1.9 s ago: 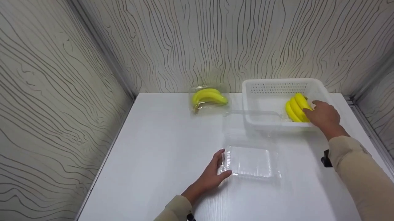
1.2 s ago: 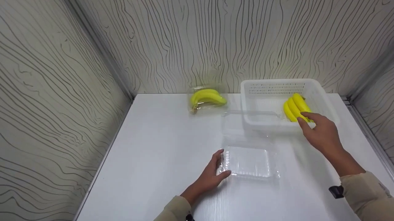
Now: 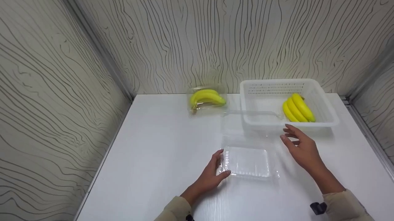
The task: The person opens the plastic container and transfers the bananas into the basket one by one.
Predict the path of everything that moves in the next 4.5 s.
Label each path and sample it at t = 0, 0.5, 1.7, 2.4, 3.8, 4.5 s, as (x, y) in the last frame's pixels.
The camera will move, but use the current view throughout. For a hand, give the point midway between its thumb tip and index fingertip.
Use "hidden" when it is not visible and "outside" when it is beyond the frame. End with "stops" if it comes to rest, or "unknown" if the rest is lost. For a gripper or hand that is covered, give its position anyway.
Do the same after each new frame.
right hand: (287, 135) (279, 129) (281, 151) (280, 162) (283, 165) (282, 166)

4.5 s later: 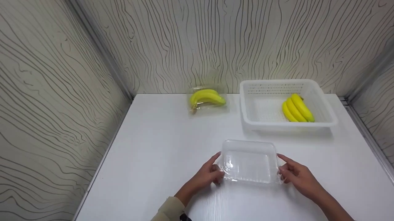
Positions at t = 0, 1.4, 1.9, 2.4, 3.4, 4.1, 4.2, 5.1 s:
clear plastic clamshell container: (249, 162) (248, 153) (248, 153) (249, 153) (248, 153) (247, 153) (247, 153) (229, 149)
left hand: (227, 167) (228, 163) (227, 162) (228, 162) (227, 150) (230, 151) (230, 150) (214, 149)
right hand: (282, 166) (279, 173) (279, 173) (280, 173) (279, 156) (274, 155) (274, 155) (256, 150)

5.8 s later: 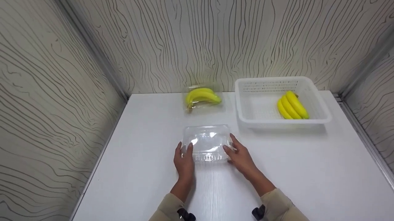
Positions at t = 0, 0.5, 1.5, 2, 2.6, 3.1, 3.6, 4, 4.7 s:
clear plastic clamshell container: (207, 143) (196, 142) (183, 139) (161, 129) (156, 115) (157, 110) stops
left hand: (190, 148) (183, 150) (168, 149) (147, 144) (147, 131) (150, 126) (153, 123) (177, 125) (191, 115)
right hand: (232, 145) (220, 144) (230, 144) (256, 145) (266, 151) (261, 152) (260, 151) (258, 152) (237, 138)

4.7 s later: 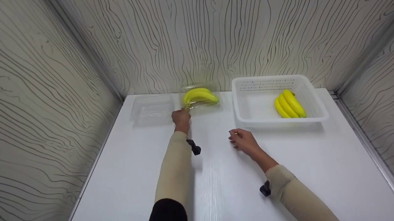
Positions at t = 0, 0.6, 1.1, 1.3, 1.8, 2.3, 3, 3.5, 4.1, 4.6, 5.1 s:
clear plastic clamshell container: (200, 98) (201, 100) (201, 108) (201, 113) (201, 120) (201, 119) (201, 123) (203, 126) (204, 130) (206, 134) (208, 139)
bunch of yellow bananas: (200, 95) (201, 97) (201, 106) (201, 110) (201, 117) (201, 116) (201, 119) (202, 122) (204, 125) (206, 128) (208, 133)
left hand: (188, 116) (187, 117) (186, 126) (184, 129) (181, 130) (187, 122) (187, 125) (189, 128) (190, 131) (191, 135) (193, 139)
right hand: (235, 138) (229, 128) (231, 123) (232, 123) (230, 120) (224, 119) (224, 123) (226, 127) (228, 130) (230, 133) (232, 138)

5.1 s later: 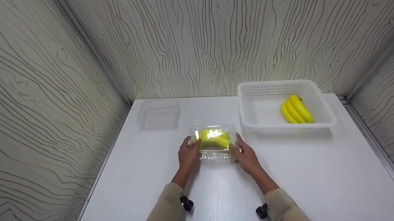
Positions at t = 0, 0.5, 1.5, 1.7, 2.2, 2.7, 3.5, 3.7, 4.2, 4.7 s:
clear plastic clamshell container: (214, 143) (218, 148) (225, 159) (226, 160) (233, 158) (235, 156) stops
bunch of yellow bananas: (213, 137) (216, 142) (224, 152) (225, 153) (232, 151) (234, 150) stops
left hand: (198, 143) (201, 148) (208, 158) (208, 158) (216, 156) (217, 156) (221, 164) stops
right hand: (238, 143) (242, 148) (251, 160) (252, 161) (260, 160) (262, 158) (262, 156) (262, 154) (241, 158) (234, 162)

